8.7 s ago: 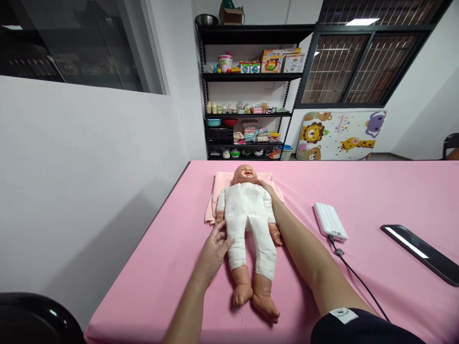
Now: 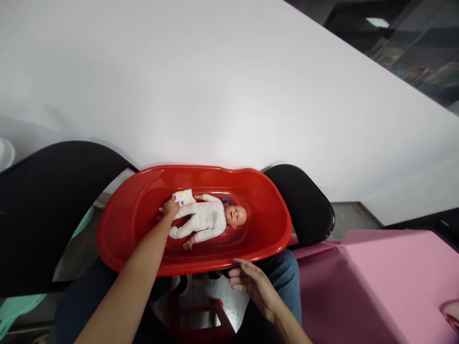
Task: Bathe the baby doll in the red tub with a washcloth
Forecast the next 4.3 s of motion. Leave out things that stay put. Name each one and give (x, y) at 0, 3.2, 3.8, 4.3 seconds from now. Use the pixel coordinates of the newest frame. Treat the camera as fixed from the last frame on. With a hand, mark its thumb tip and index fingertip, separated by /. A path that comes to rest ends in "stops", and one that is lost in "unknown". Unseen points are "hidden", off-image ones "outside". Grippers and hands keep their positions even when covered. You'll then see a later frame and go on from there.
white patterned washcloth: hidden (251, 197) (248, 201) (245, 205)
right hand: (241, 263)/(232, 260) (253, 197)/(251, 194) unknown

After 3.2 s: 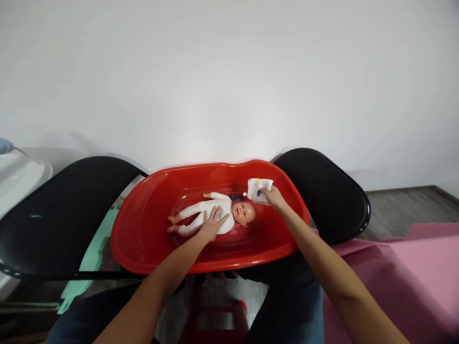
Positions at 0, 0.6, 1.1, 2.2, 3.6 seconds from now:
white patterned washcloth: (259, 190) (256, 195) (253, 200) (246, 195) (249, 211)
left hand: (214, 232)/(228, 214) (230, 231)/(227, 206) (242, 222)/(234, 200) (243, 220)/(235, 200) (244, 218)/(234, 200)

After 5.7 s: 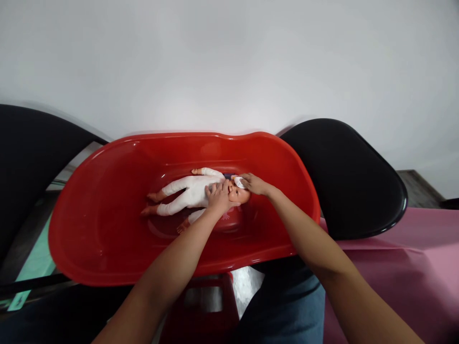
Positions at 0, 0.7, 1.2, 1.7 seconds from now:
white patterned washcloth: (239, 182) (249, 183) (241, 180) (243, 182)
right hand: (239, 184)/(235, 179) (271, 202)/(257, 181) (264, 205)/(255, 179) (274, 197)/(253, 176)

